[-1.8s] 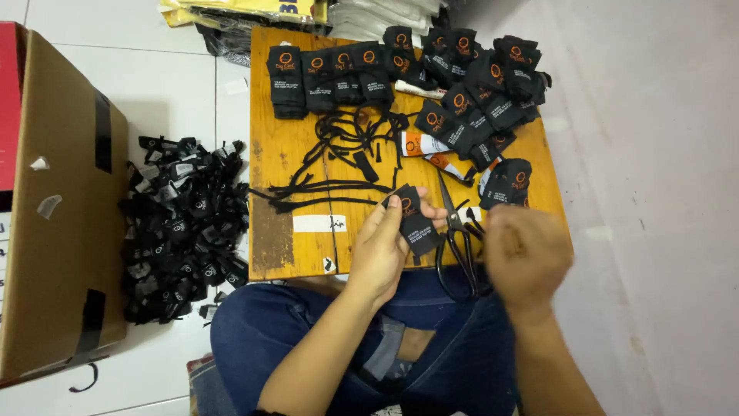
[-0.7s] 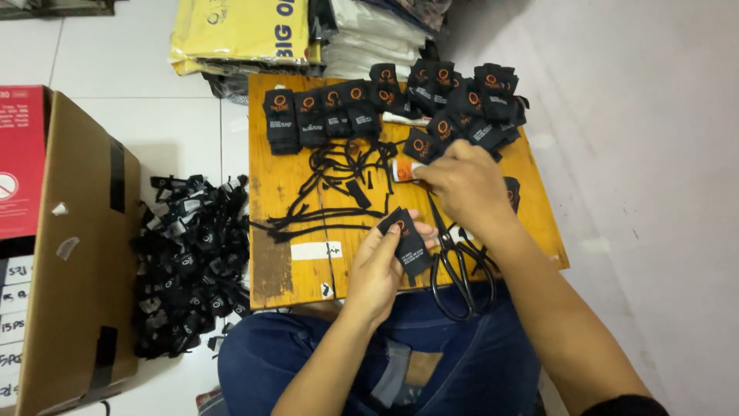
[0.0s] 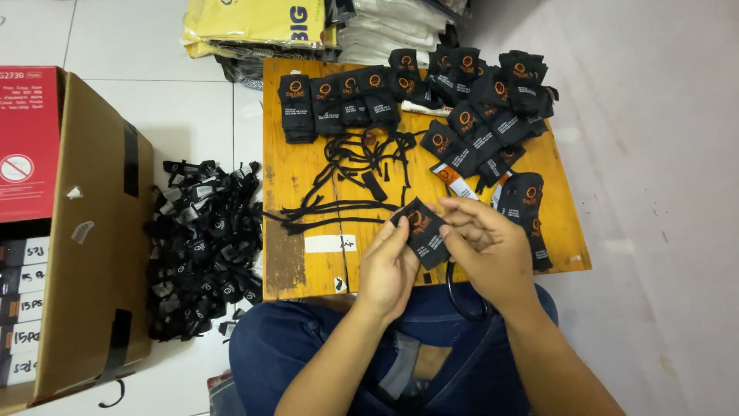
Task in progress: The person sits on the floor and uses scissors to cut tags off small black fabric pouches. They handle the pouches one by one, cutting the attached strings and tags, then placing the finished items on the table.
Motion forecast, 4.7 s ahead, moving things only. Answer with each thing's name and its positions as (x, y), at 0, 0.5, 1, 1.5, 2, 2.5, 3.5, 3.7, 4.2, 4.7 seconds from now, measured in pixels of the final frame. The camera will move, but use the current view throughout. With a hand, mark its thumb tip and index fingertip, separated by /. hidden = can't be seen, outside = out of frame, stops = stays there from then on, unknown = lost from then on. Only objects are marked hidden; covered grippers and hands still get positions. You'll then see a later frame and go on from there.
stack of black fabric labels: (424, 235) (433, 247) (427, 238) (424, 239) (412, 237) (413, 236) (414, 234) (419, 234) (417, 225) (428, 247)
black label with orange-white back: (455, 183) (455, 183) (455, 183) (455, 183) (455, 183) (457, 181) (419, 232) (420, 232) hidden hidden
left hand: (405, 219)/(423, 201) (421, 227)/(437, 211) (402, 216)/(428, 203) (409, 220)/(433, 205) (382, 211)/(423, 210) (400, 215)/(418, 202) (399, 214)/(421, 196) (395, 213)/(425, 201) (397, 213)/(439, 202) (409, 231)/(452, 215)
right hand: (442, 231)/(442, 200) (433, 237)/(442, 222) (422, 224)/(434, 213) (419, 218)/(435, 201) (441, 251)/(456, 234) (463, 196)/(461, 191) (423, 235)/(416, 229) (425, 227)/(415, 229) (431, 237)/(457, 211) (440, 258)/(450, 251)

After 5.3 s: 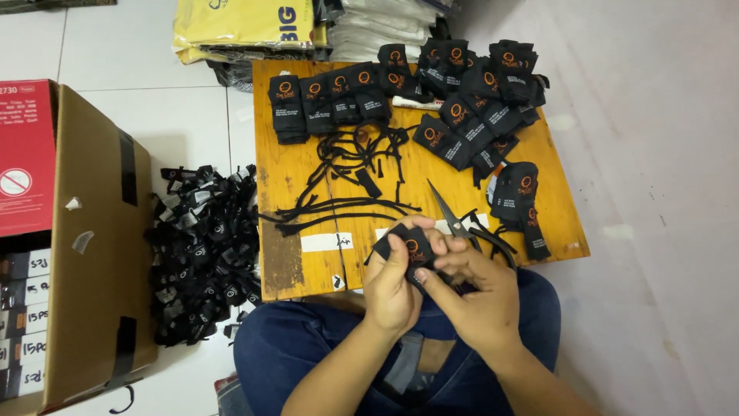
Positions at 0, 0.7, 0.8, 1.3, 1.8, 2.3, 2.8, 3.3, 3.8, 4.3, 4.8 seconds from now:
stack of black fabric labels: (410, 254) (416, 256) (407, 255) (403, 256) (403, 258) (394, 243) (397, 247) (407, 253) (415, 258) (475, 288) (509, 328)
black label with orange logo: (533, 235) (533, 235) (533, 235) (533, 235) (533, 235) (533, 235) (572, 210) (574, 213) (574, 229) (597, 284) (534, 333)
left hand: (393, 236)/(433, 226) (405, 229)/(437, 209) (393, 225)/(421, 219) (379, 223)/(405, 225) (391, 224)/(406, 219) (383, 212)/(396, 215) (358, 211)/(385, 212) (377, 216)/(397, 217) (395, 219)/(411, 219) (428, 248)/(481, 247) (537, 304)/(526, 269)
right hand: (420, 274)/(434, 265) (428, 272)/(435, 252) (435, 276)/(434, 256) (429, 265)/(433, 268) (432, 284)/(440, 261) (542, 226)/(547, 219) (552, 216)/(561, 202) (556, 215)/(576, 198) (548, 221)/(566, 209) (597, 262)/(544, 253) (498, 306)/(496, 292)

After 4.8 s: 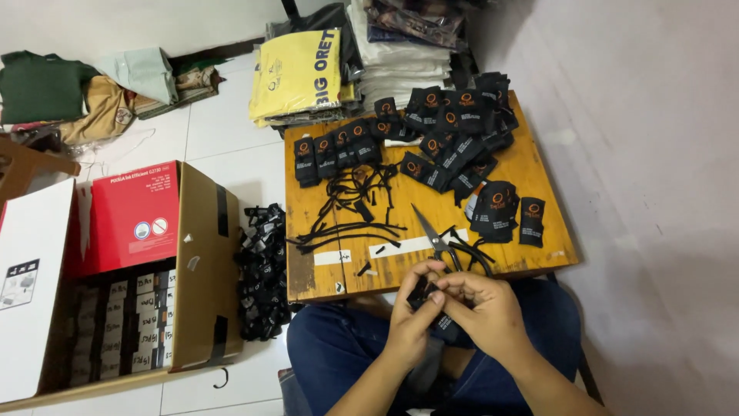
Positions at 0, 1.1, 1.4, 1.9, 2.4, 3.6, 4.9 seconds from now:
stack of black fabric labels: (434, 312) (418, 309) (415, 310) (426, 305) (433, 313) (413, 309) (423, 311)
black label with orange logo: (531, 222) (531, 230) (531, 223) (428, 299) hidden hidden hidden
black label with orange logo: hidden hidden hidden hidden (493, 211) (493, 212) (424, 308)
left hand: (441, 291)/(443, 266) (416, 281)/(427, 273) (411, 282)/(423, 273) (407, 294)/(429, 271) (422, 288)/(436, 271) (400, 280)/(420, 275) (411, 298)/(433, 281)
right hand: (435, 298)/(435, 286) (520, 237)/(535, 228) (521, 235)/(537, 215) (425, 323)/(424, 279) (442, 302)/(440, 274) (501, 214)/(512, 215) (429, 298)/(433, 290)

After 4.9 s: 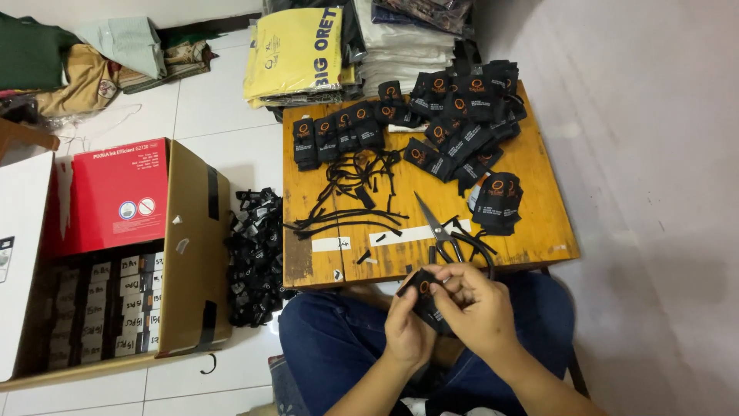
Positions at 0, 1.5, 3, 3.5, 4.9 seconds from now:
stack of black fabric labels: (427, 300) (412, 295) (417, 292) (417, 296) (421, 299)
black label with orange logo: (495, 199) (479, 223) (423, 291) hidden hidden
left hand: (415, 287)/(438, 270) (411, 272)/(419, 274) (402, 273)/(426, 260) (404, 270)/(426, 262) (416, 274)/(430, 259)
right hand: (434, 288)/(438, 279) (475, 238)/(485, 217) (429, 305)/(429, 268) (428, 309)/(431, 271) (424, 298)/(425, 287)

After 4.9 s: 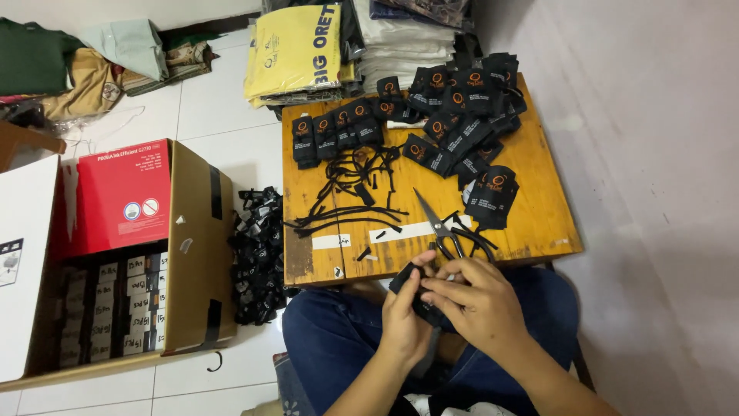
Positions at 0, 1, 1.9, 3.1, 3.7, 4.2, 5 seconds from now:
black label with orange logo: hidden hidden (492, 195) (490, 204) (423, 296) hidden hidden
left hand: (416, 271)/(430, 256) (404, 270)/(433, 250) (394, 270)/(432, 251) (394, 266)/(417, 259) (386, 279)/(440, 264) (421, 281)/(428, 258) (423, 280)/(440, 263)
right hand: (423, 294)/(424, 283) (437, 294)/(414, 282) (422, 304)/(408, 279) (495, 203)/(499, 201) (438, 293)/(433, 299) (432, 303)/(441, 287) (434, 302)/(434, 297)

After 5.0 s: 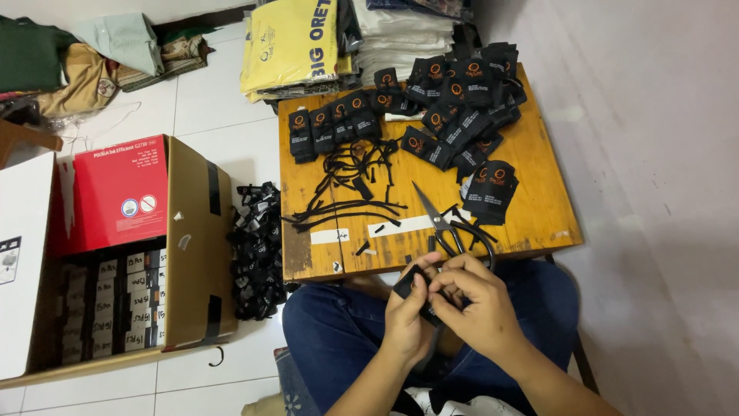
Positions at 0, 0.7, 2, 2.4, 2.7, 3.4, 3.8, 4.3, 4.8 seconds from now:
stack of black fabric labels: (420, 294) (416, 295) (417, 291) (422, 293) (422, 293) (420, 291) (405, 287) (403, 290) (412, 287)
black label with orange logo: hidden hidden hidden hidden hidden hidden (490, 191) (488, 194) (461, 230)
left hand: (420, 274)/(437, 256) (428, 280)/(418, 280) (379, 278)/(437, 255) (418, 281)/(425, 262) (421, 279)/(435, 254) (399, 274)/(436, 255) (370, 264)/(413, 250) (401, 265)/(413, 256) (377, 260)/(422, 254)
right hand: (432, 296)/(432, 291) (435, 294)/(433, 284) (430, 293)/(411, 267) (430, 289)/(420, 266) (429, 290)/(422, 272) (427, 293)/(416, 276) (428, 303)/(417, 296) (486, 202)/(508, 194) (471, 239)/(472, 228)

